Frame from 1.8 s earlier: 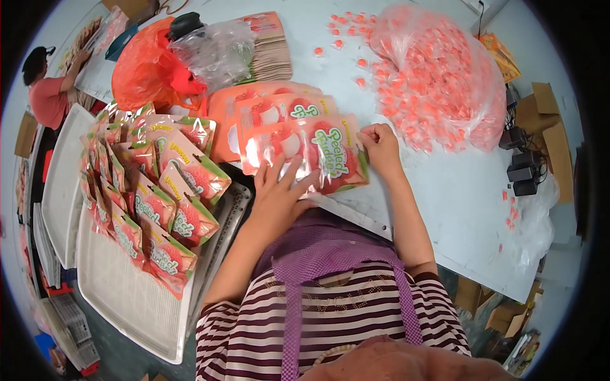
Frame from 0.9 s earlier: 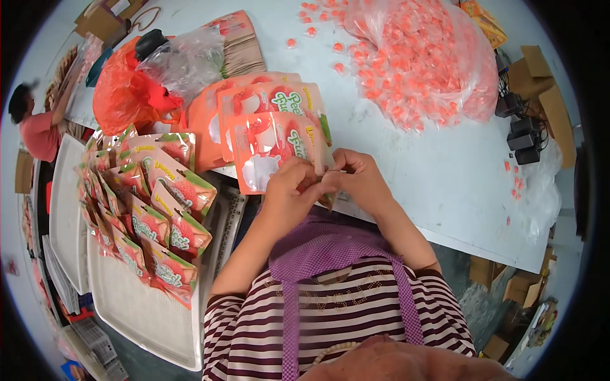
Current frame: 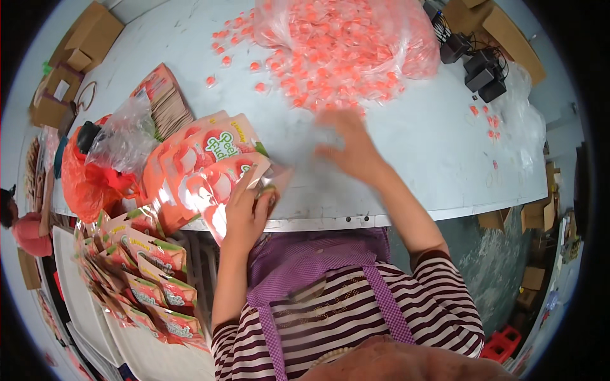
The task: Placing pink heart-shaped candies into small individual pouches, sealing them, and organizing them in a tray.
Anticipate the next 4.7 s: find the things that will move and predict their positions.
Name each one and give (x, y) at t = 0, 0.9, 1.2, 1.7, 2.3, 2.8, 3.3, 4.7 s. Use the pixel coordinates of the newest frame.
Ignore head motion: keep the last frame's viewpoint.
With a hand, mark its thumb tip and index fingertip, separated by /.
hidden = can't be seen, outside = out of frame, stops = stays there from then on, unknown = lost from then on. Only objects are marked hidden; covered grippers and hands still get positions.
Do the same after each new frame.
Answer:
bunch of wrapped pink candies: (334, 112) (342, 146) (349, 151) (353, 155) (350, 153) (350, 155) (353, 155) (332, 149)
left hand: (270, 198)/(263, 191) (266, 186)/(257, 187) (264, 184)/(257, 183) (264, 185)/(255, 185) (264, 186)/(256, 185) (265, 187)/(254, 187) (265, 184)/(256, 184) (271, 184)/(261, 182)
right hand: (318, 149)/(319, 125) (358, 170)/(357, 153) (365, 182)/(364, 167) (367, 174)/(378, 146) (365, 176)/(363, 160) (371, 177)/(368, 166) (378, 168)/(376, 156) (322, 162)/(316, 142)

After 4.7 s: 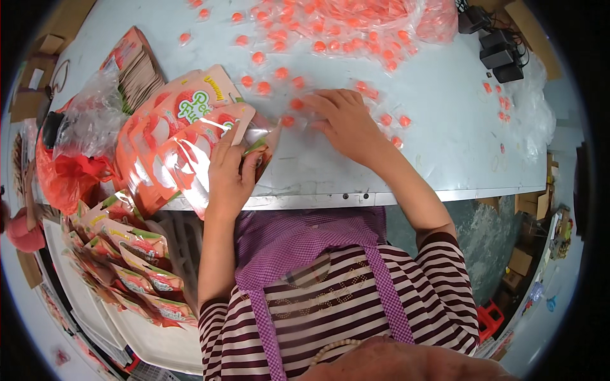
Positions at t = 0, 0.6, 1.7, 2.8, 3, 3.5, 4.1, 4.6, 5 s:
pink Peeled Fudge pouch: (214, 157) (217, 158) (220, 154) (221, 150) (233, 151) (234, 151) (245, 150) (244, 152) (245, 156)
bunch of wrapped pink candies: (329, 112) (323, 124) (320, 126) (350, 133) (349, 135) (364, 137) (316, 132) (308, 141) (309, 144)
left hand: (257, 153)/(245, 150) (259, 154)/(247, 149) (263, 161)/(254, 143) (259, 159)/(263, 142) (270, 164)/(276, 152) (276, 163)/(276, 153) (295, 160)/(289, 155) (296, 164)/(296, 158) (300, 165)/(303, 161)
right hand: (317, 127)/(310, 103) (320, 141)/(307, 124) (309, 125)/(298, 106) (355, 165)/(355, 112) (351, 163)/(352, 123) (363, 140)/(368, 127) (304, 144)/(306, 125) (306, 137)/(306, 122) (299, 126)/(300, 113)

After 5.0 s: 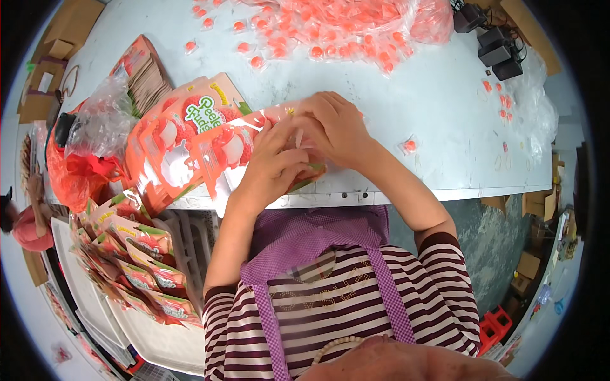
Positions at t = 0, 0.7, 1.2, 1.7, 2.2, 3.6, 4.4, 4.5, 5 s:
pink Peeled Fudge pouch: (248, 157) (246, 155) (247, 153) (252, 153) (242, 154) (251, 156) (251, 156) (250, 155) (266, 157)
bunch of wrapped pink candies: (307, 145) (302, 141) (304, 137) (296, 131) (278, 131) (311, 139) (303, 139) (298, 139) (293, 141)
left hand: (301, 166)/(303, 161) (295, 161)/(294, 158) (295, 160)/(295, 159) (284, 160)/(287, 161) (261, 164)/(266, 164) (295, 162)/(298, 158) (296, 161)/(300, 159) (292, 160)/(296, 158) (291, 157)/(290, 156)
right hand: (298, 128)/(299, 116) (302, 132)/(303, 133) (312, 103)/(300, 110) (313, 83)/(308, 65) (305, 172)/(293, 120) (312, 146)/(310, 127) (299, 141)/(299, 130) (299, 154)/(299, 133) (284, 190)/(279, 142)

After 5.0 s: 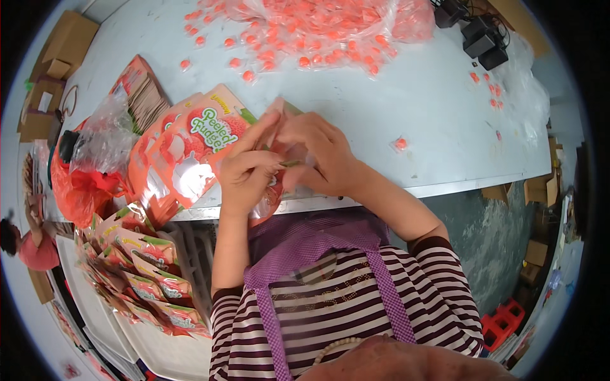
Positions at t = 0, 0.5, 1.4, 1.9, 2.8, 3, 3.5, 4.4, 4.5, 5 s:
pink Peeled Fudge pouch: (262, 164) (256, 157) (278, 173) (280, 175) (274, 174) (278, 178) (298, 198) (284, 179) (285, 179) (291, 169)
bunch of wrapped pink candies: (286, 148) (268, 144) (306, 153) (307, 151) (272, 171) (278, 174) (295, 199) (284, 182) (283, 182) (289, 181)
small handful of wrapped pink candies: hidden (331, 159) (341, 132) (310, 134) hidden hidden hidden hidden hidden hidden
left hand: (285, 162)/(285, 162) (259, 168)/(256, 164) (303, 180)/(305, 177) (306, 175)/(306, 173) (278, 195)/(277, 191) (285, 198)/(287, 194) (287, 229)/(285, 203) (267, 229)/(220, 182) (268, 210)/(234, 178) (265, 201)/(244, 180)
right hand: (279, 192)/(273, 149) (375, 145)/(381, 114) (373, 118)/(328, 121) (331, 103)/(309, 114) (321, 167)/(312, 156) (349, 142)/(342, 130) (333, 162)/(311, 114) (335, 166)/(339, 156) (332, 168)/(336, 156) (347, 141)/(347, 139)

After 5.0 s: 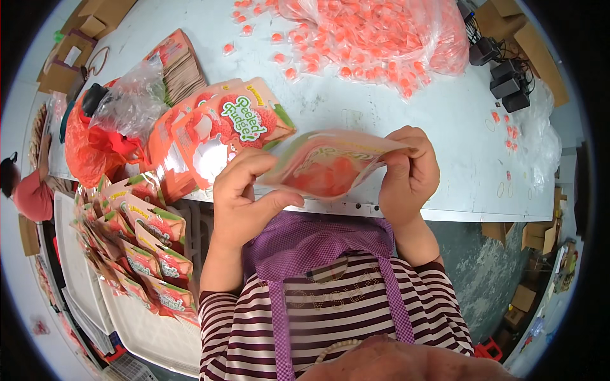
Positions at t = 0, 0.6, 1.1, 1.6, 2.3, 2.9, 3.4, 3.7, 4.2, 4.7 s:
pink Peeled Fudge pouch: (326, 167) (324, 196) (326, 200) (328, 205) (132, 256) (124, 289) (122, 284) stops
pink Peeled Fudge pouch: (230, 130) (230, 130) (230, 130) (230, 130) (230, 130) (227, 131) (264, 115) (264, 128) (240, 181) (250, 188)
left hand: (295, 193)/(279, 168) (312, 212)/(306, 195) (323, 223)/(320, 205) (322, 223)/(318, 211) (164, 284)/(163, 273) (140, 304)/(129, 299) (127, 305)/(121, 306) (192, 266)/(166, 252) (297, 205)/(273, 192) (285, 205)/(274, 213)
right hand: (385, 151)/(384, 150) (366, 194)/(369, 171) (362, 197)/(362, 193) (362, 200)/(358, 193) (338, 206)/(328, 147) (257, 125)/(256, 88) (290, 116)/(299, 69) (304, 93)/(303, 89) (274, 192)/(295, 187) (284, 197)/(305, 186)

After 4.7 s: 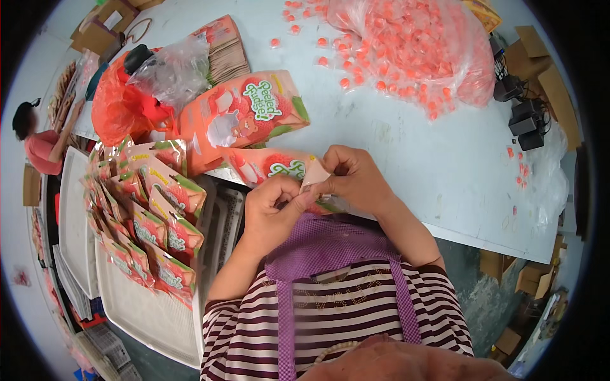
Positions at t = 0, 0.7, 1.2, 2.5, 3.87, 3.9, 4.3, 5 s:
pink Peeled Fudge pouch: (278, 173) (295, 174) (301, 157) (290, 149) stops
bunch of wrapped pink candies: hidden hidden hidden (401, 136) (404, 148) (403, 149) (389, 147) (374, 141)
left hand: (309, 195)/(298, 200) (309, 210)/(318, 189) (335, 193)/(340, 184) (308, 141)/(302, 137) (312, 144)/(305, 139) stops
right hand: (311, 186)/(332, 180) (334, 167)/(339, 154) (347, 179)/(334, 156) (420, 153)/(423, 140) (415, 138)/(420, 120) (418, 133)/(423, 115) (388, 153)/(391, 133) (360, 139)/(360, 121)

